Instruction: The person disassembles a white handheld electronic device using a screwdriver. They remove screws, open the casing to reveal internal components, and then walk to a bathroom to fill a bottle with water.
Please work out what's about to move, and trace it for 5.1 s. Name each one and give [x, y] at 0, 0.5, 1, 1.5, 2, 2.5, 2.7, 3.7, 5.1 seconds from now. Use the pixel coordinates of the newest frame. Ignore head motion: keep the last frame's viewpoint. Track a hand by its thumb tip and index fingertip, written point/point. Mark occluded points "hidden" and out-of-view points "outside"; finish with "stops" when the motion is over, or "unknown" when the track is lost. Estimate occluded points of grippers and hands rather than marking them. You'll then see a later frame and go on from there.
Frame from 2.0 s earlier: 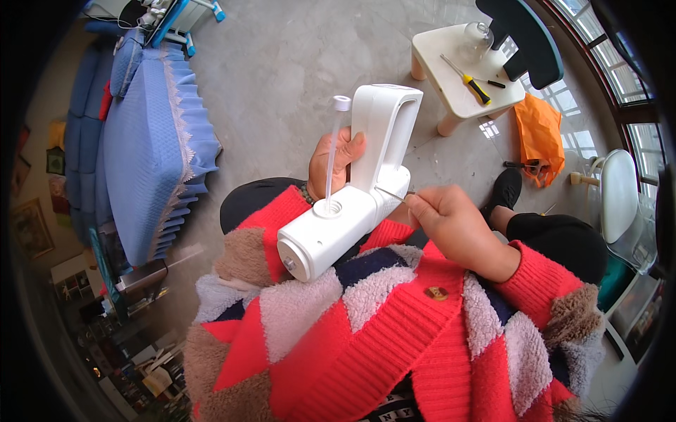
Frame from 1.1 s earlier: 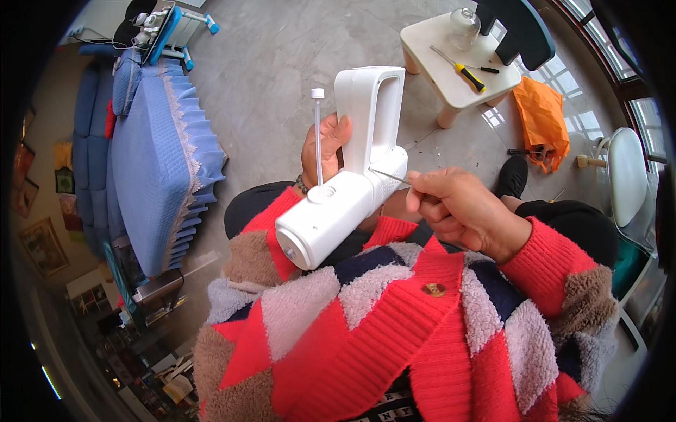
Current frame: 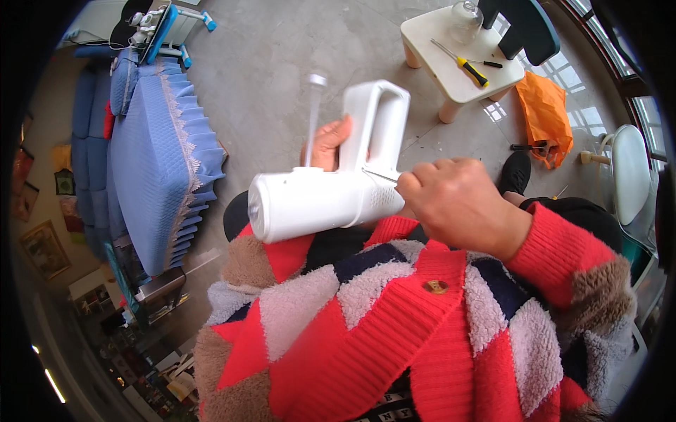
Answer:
white handheld spray gun: [349, 190] [338, 195] [350, 181] [354, 175] [349, 174] [341, 162] [339, 165] [337, 170] [341, 178]
small clear-handled screwdriver: [395, 181] [410, 198] [426, 185] [424, 182] [427, 179] [441, 174] [447, 172] [449, 169] [371, 172]
left hand: [344, 114]/[368, 132] [316, 134]/[335, 157] [330, 130]/[344, 154] [333, 127]/[350, 150] [325, 125]/[342, 146] [313, 121]/[334, 143] [315, 126]/[333, 143] [319, 130]/[331, 140] [314, 132]/[339, 144]
right hand: [418, 199]/[422, 191] [419, 204]/[419, 208] [434, 191]/[430, 184] [427, 187]/[421, 187] [432, 184]/[426, 189] [446, 176]/[441, 180] [451, 174]/[446, 178] [454, 170]/[449, 172] [381, 179]/[390, 185]

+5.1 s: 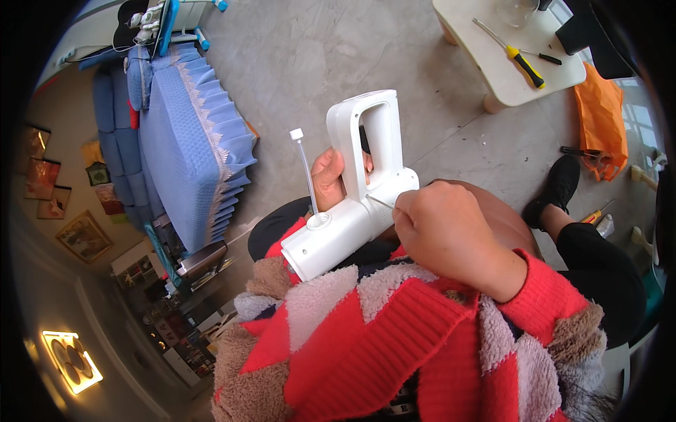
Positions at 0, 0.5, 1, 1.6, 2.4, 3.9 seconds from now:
white handheld spray gun: [361, 206] [360, 220] [361, 235] [358, 238] [355, 244] [376, 232]
small clear-handled screwdriver: [393, 208] [399, 223] [400, 240] [391, 238] [401, 242] [411, 225]
left hand: [330, 154]/[360, 162] [329, 162]/[364, 165] [329, 184]/[366, 175] [349, 171]/[375, 183] [339, 196]/[374, 178] [375, 167]/[399, 173]
right hand: [403, 218]/[413, 223] [406, 224]/[394, 240] [409, 237]/[397, 258] [409, 257]/[405, 241] [408, 241]/[401, 260] [429, 241]/[438, 239]

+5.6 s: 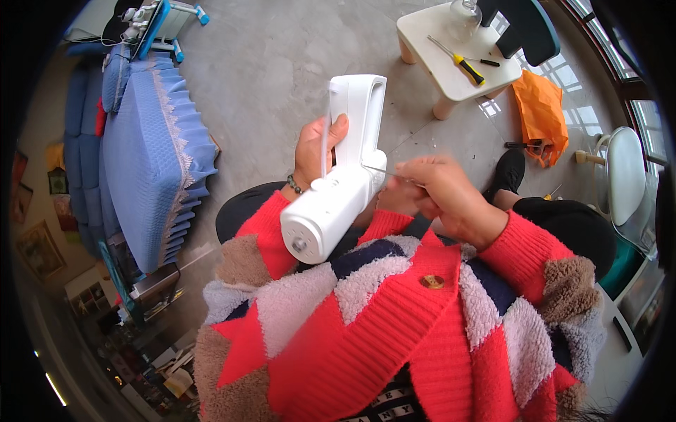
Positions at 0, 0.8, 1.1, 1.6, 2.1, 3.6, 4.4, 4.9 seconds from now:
white handheld spray gun: [346, 183] [348, 182] [345, 176] [344, 188] [354, 196] [312, 169] [315, 163] [312, 168]
small clear-handled screwdriver: [394, 175] [388, 175] [402, 167] [399, 181] [401, 194] [366, 145] [358, 139] [357, 140]
left hand: [342, 115]/[358, 123] [356, 122]/[369, 137] [331, 111]/[348, 116] [333, 129]/[349, 123] [365, 136]/[376, 151] [274, 119]/[300, 133] [286, 119]/[307, 136] [281, 123]/[305, 135]
right hand: [397, 165]/[397, 183] [401, 180]/[407, 178] [410, 154]/[397, 172] [401, 167]/[409, 197] [409, 197]/[422, 194] [379, 147]/[387, 150] [369, 141]/[380, 148] [368, 141]/[380, 151]

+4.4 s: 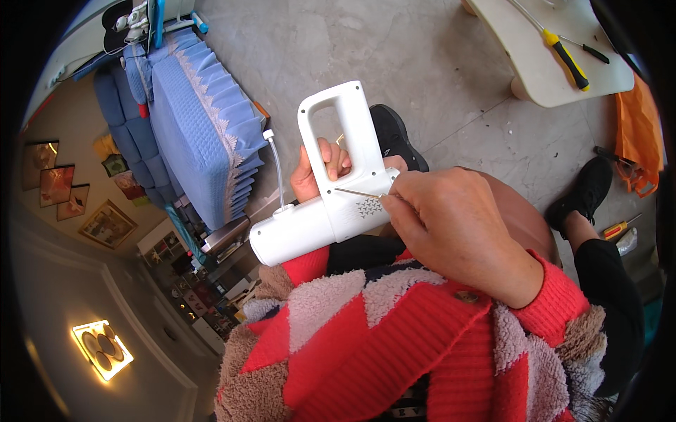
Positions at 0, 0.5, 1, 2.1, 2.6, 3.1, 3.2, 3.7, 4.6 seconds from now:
white handheld spray gun: [336, 204] [337, 202] [343, 207] [344, 217] [353, 231] [352, 228] [352, 234] [367, 235] [369, 235]
small clear-handled screwdriver: [379, 196] [378, 196] [377, 206] [381, 222] [398, 235] [407, 230] [411, 234] [411, 239] [411, 240]
left hand: [294, 147]/[325, 167] [294, 144]/[324, 159] [298, 150]/[336, 169] [294, 163]/[333, 164] [330, 168]/[362, 167] [317, 159]/[354, 160] [313, 167]/[350, 160] [353, 169]/[382, 174] [358, 173]/[383, 167]
right hand: [394, 200]/[410, 209] [393, 200]/[411, 210] [397, 217]/[409, 223] [384, 216]/[395, 247] [414, 251]/[427, 246] [406, 224]/[432, 244] [410, 217]/[427, 254] [439, 251]/[448, 253] [435, 256]/[441, 259]

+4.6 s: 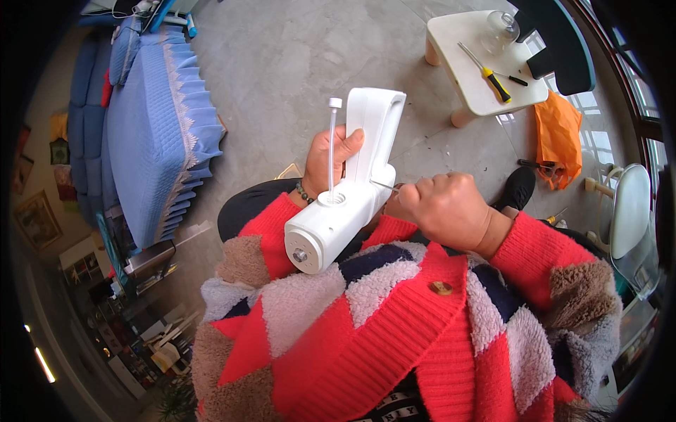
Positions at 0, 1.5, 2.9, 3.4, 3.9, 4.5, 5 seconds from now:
small clear-handled screwdriver: [397, 190] [409, 180] [405, 182] [397, 181] [407, 191] [401, 188] [415, 190]
left hand: [361, 133]/[374, 138] [325, 116]/[350, 126] [329, 113]/[354, 135] [327, 117]/[351, 135] [333, 119]/[358, 134] [360, 121]/[374, 138] [342, 114]/[362, 123]
right hand: [417, 202]/[423, 202] [424, 155]/[427, 200] [405, 179]/[421, 180] [403, 183]/[426, 184] [412, 187]/[422, 210] [415, 202]/[423, 195] [431, 179]/[435, 215]

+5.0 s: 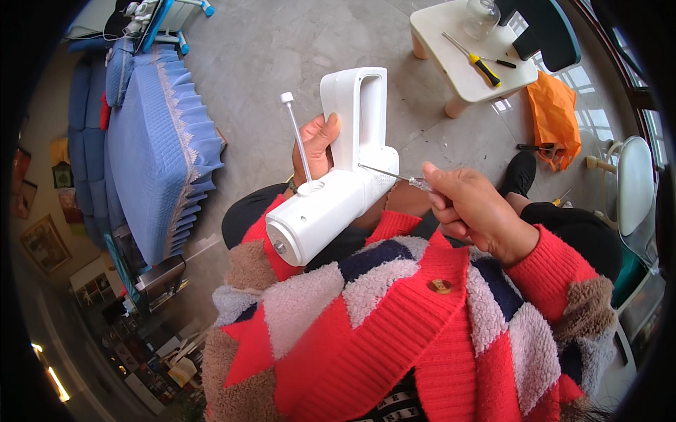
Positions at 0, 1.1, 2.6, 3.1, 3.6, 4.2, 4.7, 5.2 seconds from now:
small clear-handled screwdriver: [410, 180] [400, 186] [397, 168] [403, 168] [410, 160] [402, 169] [397, 174] [393, 178]
left hand: [330, 112]/[352, 120] [317, 120]/[344, 128] [313, 127]/[327, 140] [317, 131]/[331, 147] [320, 134]/[334, 150] [323, 127]/[341, 150] [325, 128]/[349, 144] [327, 131]/[346, 137]
right hand: [424, 168]/[432, 203] [412, 182]/[414, 185] [411, 177]/[409, 168] [416, 175]/[414, 166] [421, 168]/[421, 160] [411, 177]/[411, 171] [405, 178]/[417, 186] [403, 181]/[411, 192]

